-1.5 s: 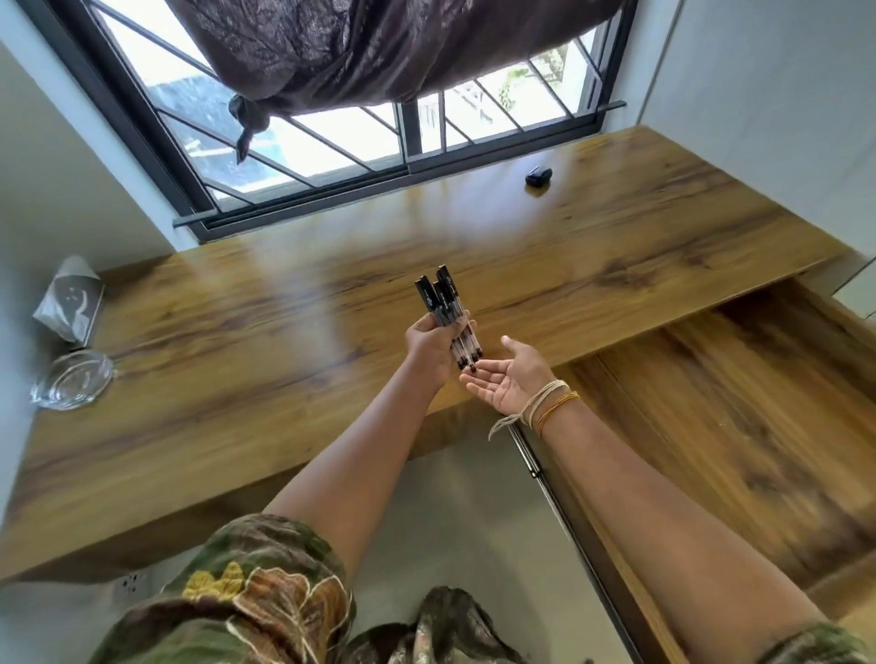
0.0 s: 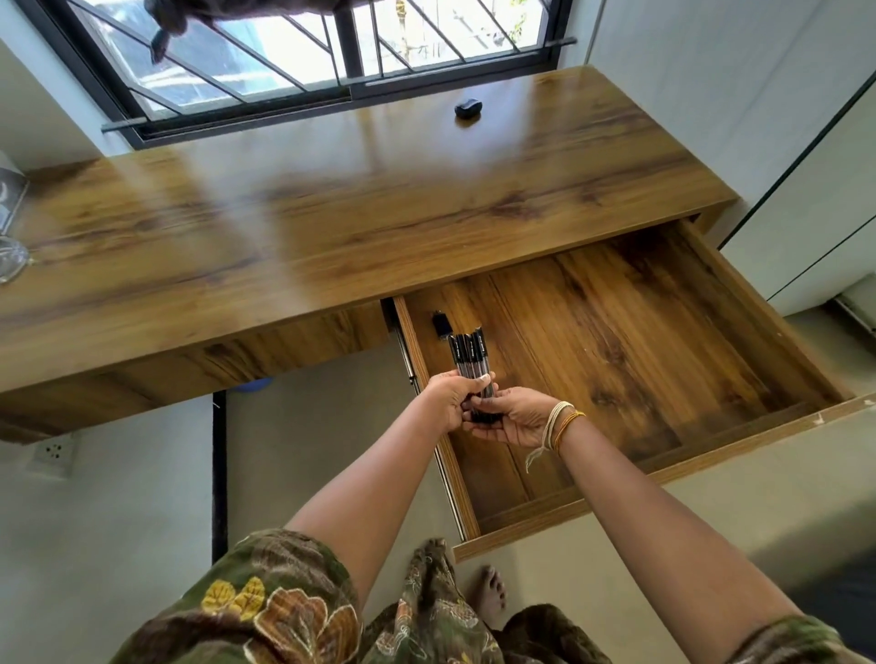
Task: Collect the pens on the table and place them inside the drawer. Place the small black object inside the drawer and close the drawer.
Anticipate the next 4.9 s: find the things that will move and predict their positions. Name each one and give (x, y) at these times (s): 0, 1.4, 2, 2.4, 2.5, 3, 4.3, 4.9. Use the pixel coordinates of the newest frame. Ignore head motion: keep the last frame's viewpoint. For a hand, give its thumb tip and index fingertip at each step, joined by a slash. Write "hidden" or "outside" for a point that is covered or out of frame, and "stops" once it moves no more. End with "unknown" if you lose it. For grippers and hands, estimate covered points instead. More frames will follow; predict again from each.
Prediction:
small black earbud case: (468, 108) (468, 108) (468, 108) (468, 108) (468, 108) (468, 108) (468, 108) (449, 117)
left hand: (492, 379)/(479, 375) (434, 373)/(420, 338) (435, 374)/(420, 339) (433, 376)/(422, 343) (430, 374)/(422, 341) (334, 310)/(326, 278) (361, 165)/(349, 148) (359, 164)/(349, 147)
right hand: (473, 405)/(464, 410) (478, 423)/(478, 424) (493, 426)/(494, 429) (486, 385)/(495, 380) (478, 375)/(487, 370) (391, 306)/(388, 307) (429, 129)/(439, 120) (434, 112)/(458, 108)

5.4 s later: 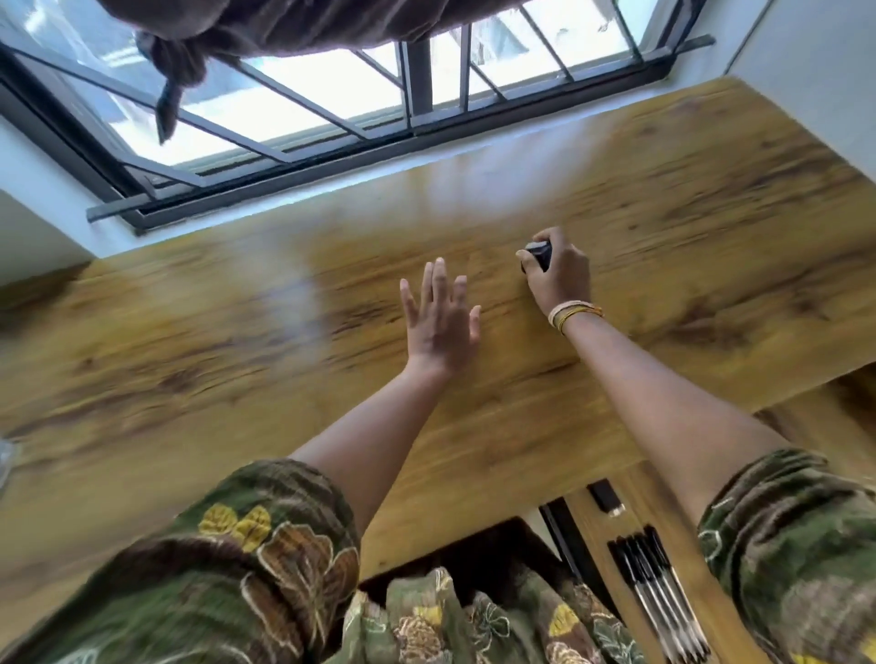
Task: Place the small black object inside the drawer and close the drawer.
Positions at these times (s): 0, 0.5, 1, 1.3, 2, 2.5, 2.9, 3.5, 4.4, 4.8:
small black earbud case: (541, 255) (589, 416) (720, 588) outside outside stops
wooden desk drawer: (814, 438) (814, 438) (814, 438) (814, 438) (814, 438) (814, 438) (814, 438) (741, 467) (686, 413) (662, 386)
left hand: (471, 318)/(458, 291) (529, 480)/(515, 441) (630, 575)/(580, 506) outside/(635, 636) outside outside outside outside outside (770, 588)/(728, 565)
right hand: (526, 257)/(541, 245) (586, 414)/(600, 400) (724, 582)/(734, 589) outside outside outside outside outside outside (820, 504)/(793, 490)

